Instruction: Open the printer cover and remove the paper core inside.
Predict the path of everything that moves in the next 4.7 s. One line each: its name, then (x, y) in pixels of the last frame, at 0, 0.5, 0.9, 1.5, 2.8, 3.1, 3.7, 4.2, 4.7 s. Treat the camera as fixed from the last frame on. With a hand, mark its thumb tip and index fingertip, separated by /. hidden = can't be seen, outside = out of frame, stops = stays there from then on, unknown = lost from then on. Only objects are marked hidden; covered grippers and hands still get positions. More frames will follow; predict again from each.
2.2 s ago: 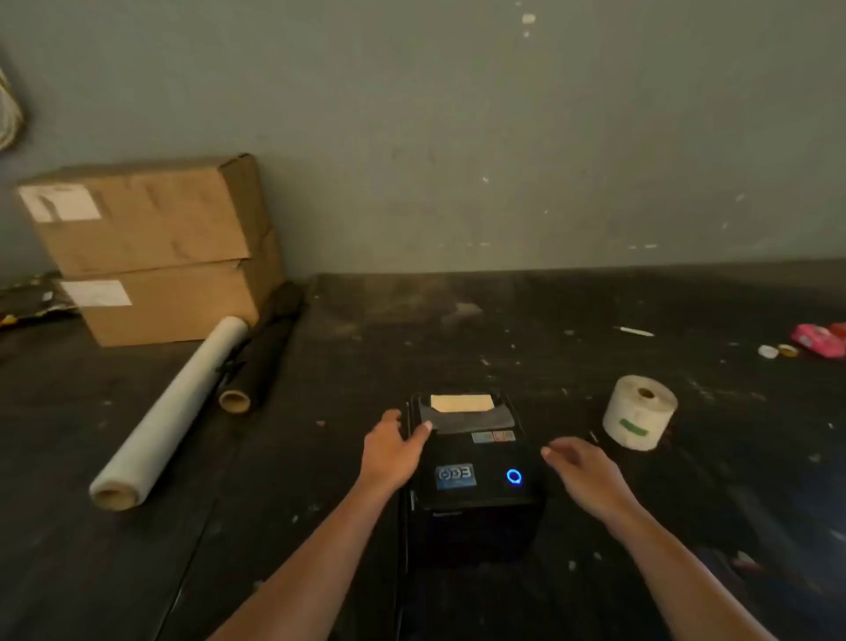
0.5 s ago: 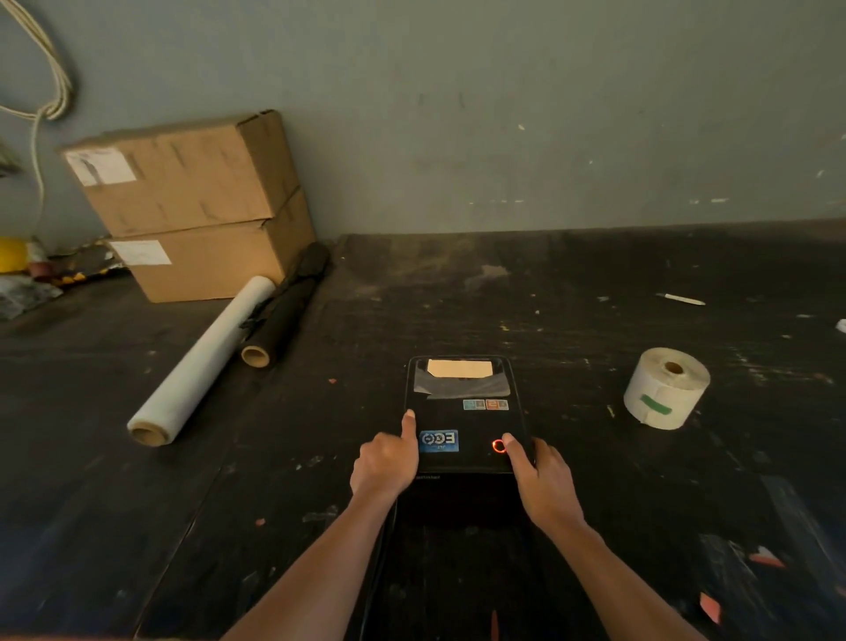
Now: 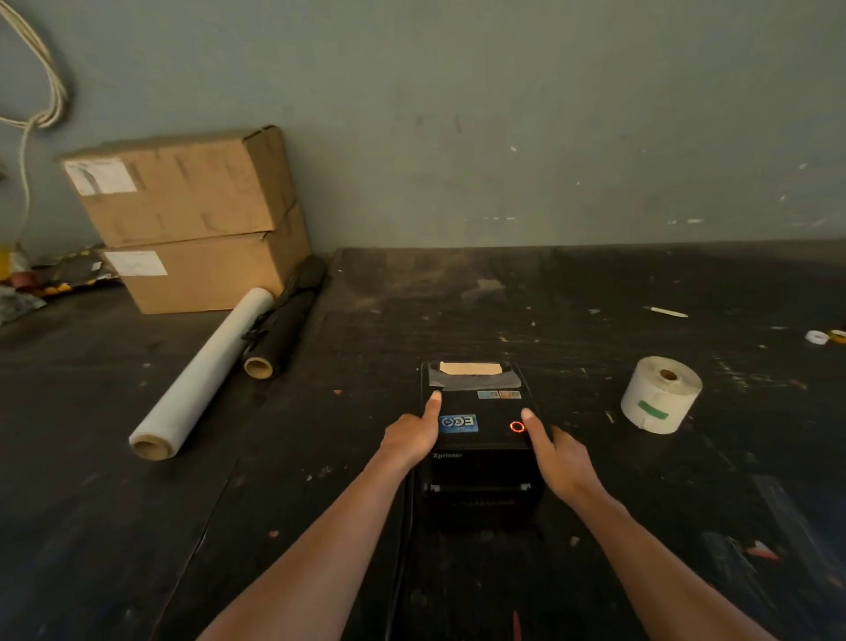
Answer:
black printer cover: (478, 418) (477, 384) (476, 322) (469, 318) stops
brown cardboard core: hidden hidden (470, 409) (470, 409) (472, 409) (483, 378) (607, 477) (668, 501) (659, 482)
black roll holder spindle: hidden hidden (506, 407) (506, 407) (502, 408) (516, 378) (648, 490) (709, 507) (699, 482)
black holder end plate: hidden hidden (437, 407) (437, 407) (442, 404) (450, 369) (562, 458) (630, 492) (590, 454)
left hand: (435, 391)/(422, 428) (452, 328)/(433, 355) (444, 293)/(437, 313) (435, 323)/(431, 318) (440, 393)/(435, 387) (450, 355)/(445, 344) (579, 432)/(575, 439) (638, 462)/(631, 473) (595, 450)/(585, 451)
right hand: (524, 409)/(523, 433) (527, 337)/(535, 371) (507, 287)/(512, 312) (509, 281)/(508, 313) (500, 402)/(494, 399) (509, 380)/(503, 377) (655, 475)/(638, 487) (708, 503)/(694, 498) (696, 475)/(683, 475)

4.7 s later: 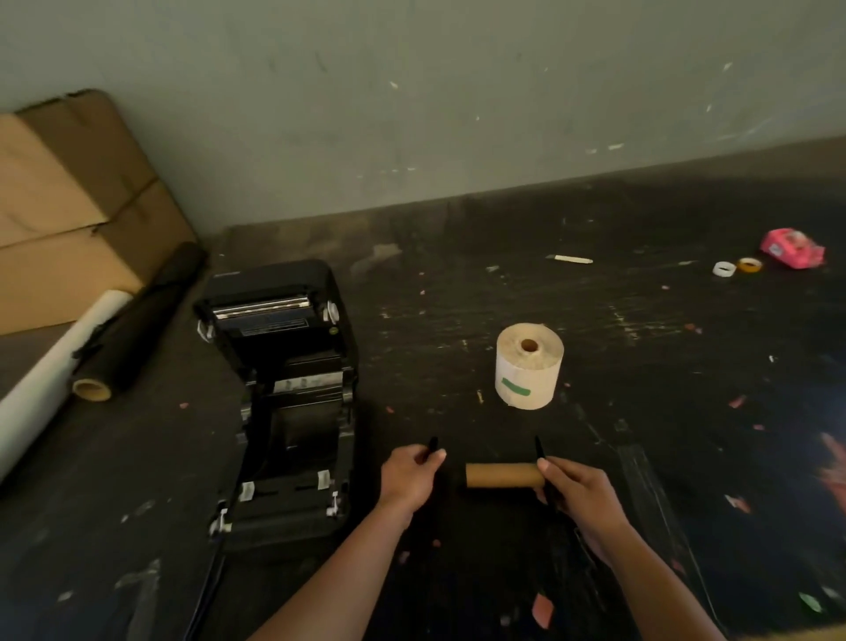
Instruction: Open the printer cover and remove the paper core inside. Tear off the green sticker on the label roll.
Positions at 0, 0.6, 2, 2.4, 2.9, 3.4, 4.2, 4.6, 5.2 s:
brown cardboard core: (504, 476) (514, 473) (473, 489) stops
black roll holder spindle: (542, 473) (554, 471) (575, 482) (572, 482) (562, 475) stops
white label roll: (529, 366) (529, 366) (529, 366) (529, 366) (529, 366) (525, 365) (497, 402) (503, 403) (507, 397)
green sticker: (516, 387) (516, 387) (516, 387) (516, 387) (516, 387) (517, 387) (492, 385) (499, 385) (511, 375)
left hand: (441, 445)/(437, 445) (486, 448)/(462, 415) (478, 508)/(458, 484) (478, 512)/(459, 488) (492, 433)/(461, 407) (486, 381)/(469, 388) (477, 381)/(470, 401) (481, 383)/(480, 401) (493, 372)/(491, 389)
right hand: (541, 464)/(534, 462) (555, 463)/(546, 456) (607, 479)/(615, 468) (603, 479)/(611, 468) (560, 397)/(575, 367) (514, 379)/(522, 343) (512, 374)/(512, 390) (518, 382)/(530, 368) (514, 389)/(507, 364)

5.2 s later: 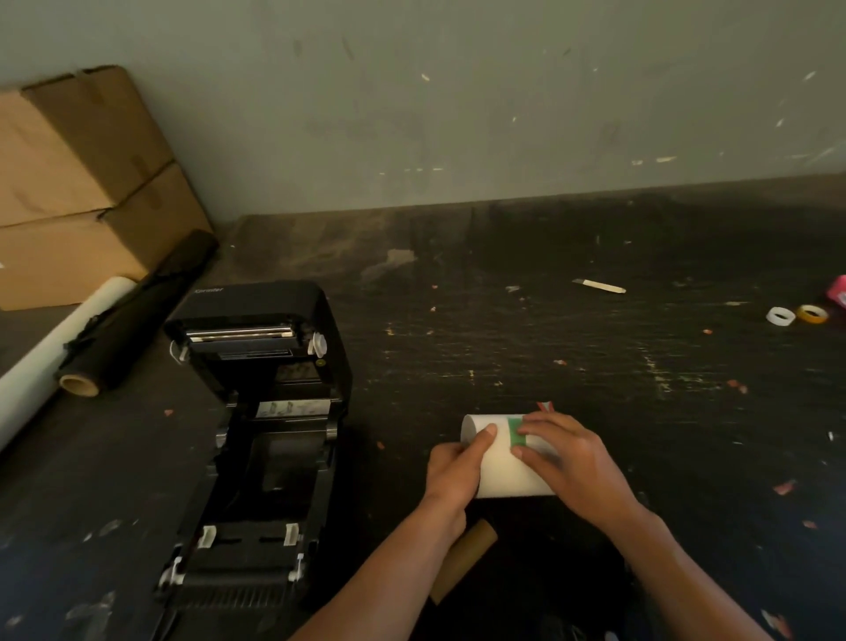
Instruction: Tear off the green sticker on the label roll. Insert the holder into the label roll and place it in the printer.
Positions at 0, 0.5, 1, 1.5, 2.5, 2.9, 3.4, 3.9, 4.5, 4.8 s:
white label roll: (509, 456) (512, 443) (508, 452) (503, 452) (469, 442) (481, 434) (488, 445) (529, 415) (456, 453) (433, 484)
green sticker: (517, 432) (512, 438) (505, 446) (502, 438) (557, 476) stops
left hand: (495, 427)/(492, 443) (487, 417)/(487, 427) (480, 415)/(479, 433) (474, 408)/(475, 423) (445, 397)/(440, 413) (477, 385)/(467, 406) (531, 387)/(508, 390) (488, 395)/(491, 433) (442, 437)/(425, 436) (421, 460)/(402, 459)
right hand: (518, 452)/(514, 420) (523, 424)/(512, 401) (504, 421)/(501, 416) (510, 430)/(500, 404) (571, 469)/(567, 468) (541, 399)/(556, 371) (501, 457)/(492, 393) (520, 430)/(569, 381) (572, 495)/(606, 471) (605, 556)/(649, 571)

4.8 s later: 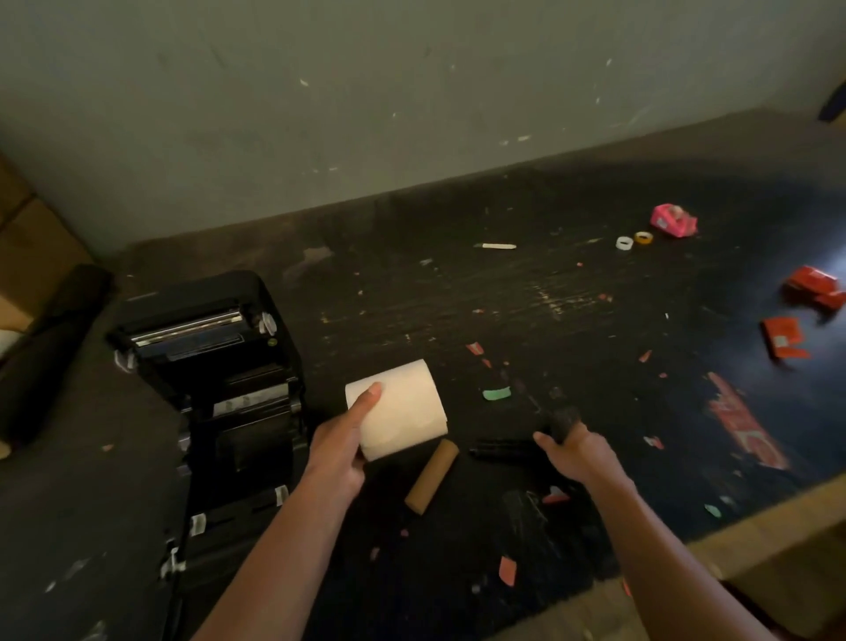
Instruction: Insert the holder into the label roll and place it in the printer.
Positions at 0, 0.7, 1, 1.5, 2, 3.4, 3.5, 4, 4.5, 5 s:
black roll holder spindle: (517, 451) (509, 369) (483, 323) (474, 273) (462, 295) (506, 354) (510, 352) (534, 364) (528, 370) (524, 361)
black holder end plate: hidden hidden hidden hidden hidden hidden hidden hidden (381, 500) (377, 435)
white label roll: (398, 410) (376, 399) (393, 371) (419, 334) (438, 348) (454, 367) (457, 364) (489, 385) (485, 396) (482, 386)
left hand: (384, 391)/(367, 400) (348, 388)/(347, 395) (352, 363)/(364, 363) (383, 336)/(390, 334) (403, 346)/(423, 345) (438, 354)/(424, 336) (446, 360)/(423, 330) (388, 435)/(382, 418) (388, 498)/(375, 487) (367, 411)/(368, 399)
right hand: (538, 433)/(570, 437) (537, 354)/(545, 352) (524, 300)/(530, 291) (482, 254)/(489, 227) (439, 300)/(447, 262) (466, 361)/(486, 315) (473, 358)/(491, 318) (502, 376)/(513, 353) (499, 385)/(506, 364) (495, 377)/(500, 353)

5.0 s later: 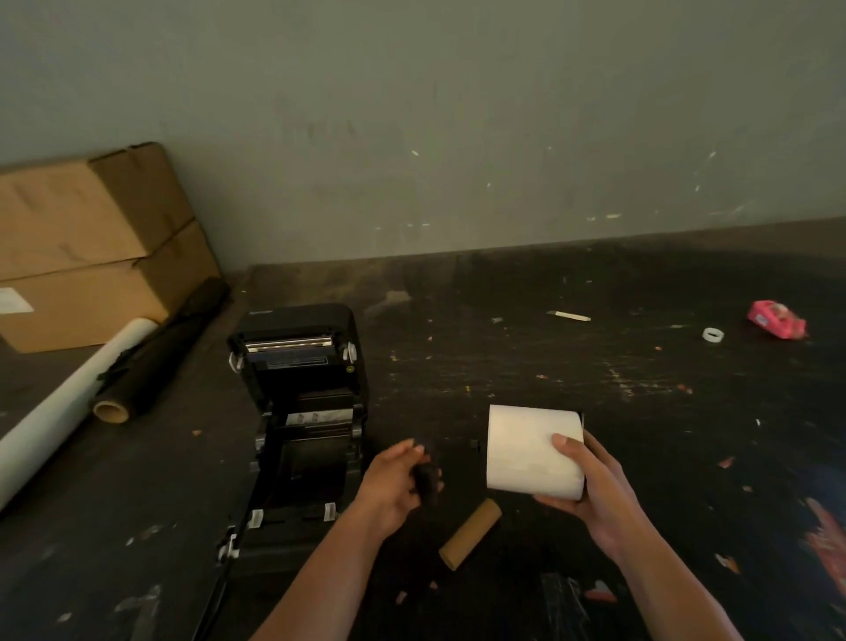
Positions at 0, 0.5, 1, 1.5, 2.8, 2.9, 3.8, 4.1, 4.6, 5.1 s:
black roll holder spindle: (583, 436) (575, 417) (560, 413) (549, 405) (348, 407) (326, 413) (334, 419) (340, 417) (345, 434) (346, 445)
black holder end plate: (426, 477) (443, 435) (457, 427) (452, 427) hidden hidden hidden hidden hidden hidden
white label roll: (535, 452) (527, 436) (512, 428) (502, 423) (303, 426) (280, 431) (292, 422) (300, 423) (307, 443) (310, 454)
left hand: (420, 451)/(423, 440) (439, 407)/(457, 408) (458, 413)/(459, 402) (449, 410)/(463, 405) (250, 427)/(260, 428) (227, 427)/(239, 429) (253, 405)/(265, 399) (260, 404)/(268, 398) (267, 427)/(269, 419) (273, 444)/(274, 433)
right hand: (551, 445)/(559, 423) (544, 431)/(552, 405) (529, 423)/(546, 393) (516, 417)/(541, 382) (347, 400)/(341, 404) (325, 404)/(318, 408) (341, 414)/(334, 413) (347, 420)/(341, 416) (353, 430)/(345, 425) (354, 438)/(351, 427)

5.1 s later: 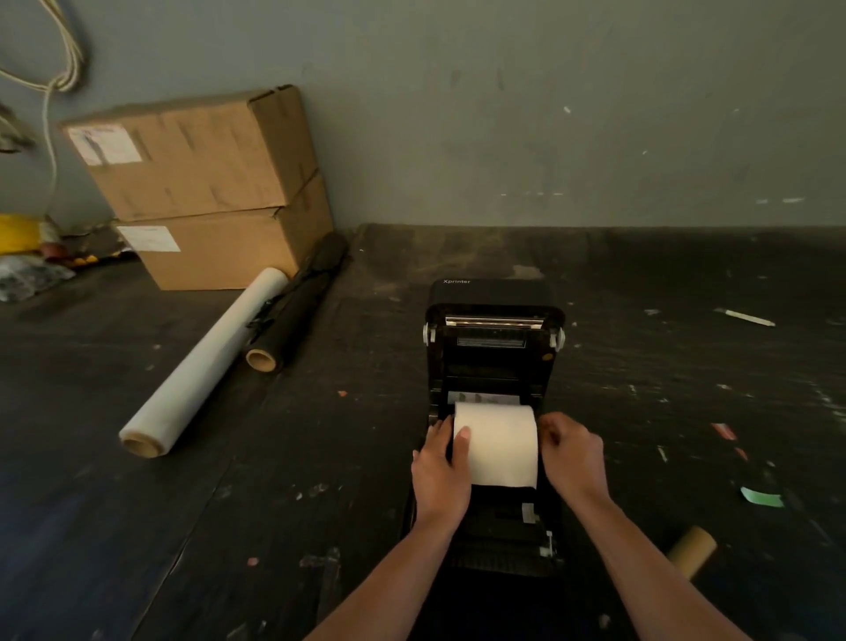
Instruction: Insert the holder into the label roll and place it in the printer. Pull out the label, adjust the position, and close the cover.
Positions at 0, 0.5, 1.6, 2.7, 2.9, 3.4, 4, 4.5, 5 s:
left hand: (466, 430)/(455, 414) (461, 429)/(449, 411) (464, 469)/(459, 463) (458, 474)/(450, 489) (457, 475)/(447, 491) (452, 472)/(440, 481) (456, 484)/(444, 505) (456, 478)/(449, 495) (455, 482)/(448, 494)
right hand: (543, 433)/(535, 420) (540, 454)/(535, 418) (525, 481)/(531, 467) (522, 488)/(523, 503) (521, 486)/(523, 499) (518, 490)/(522, 502) (517, 490)/(519, 503) (517, 492)/(519, 491) (519, 489)/(518, 496)

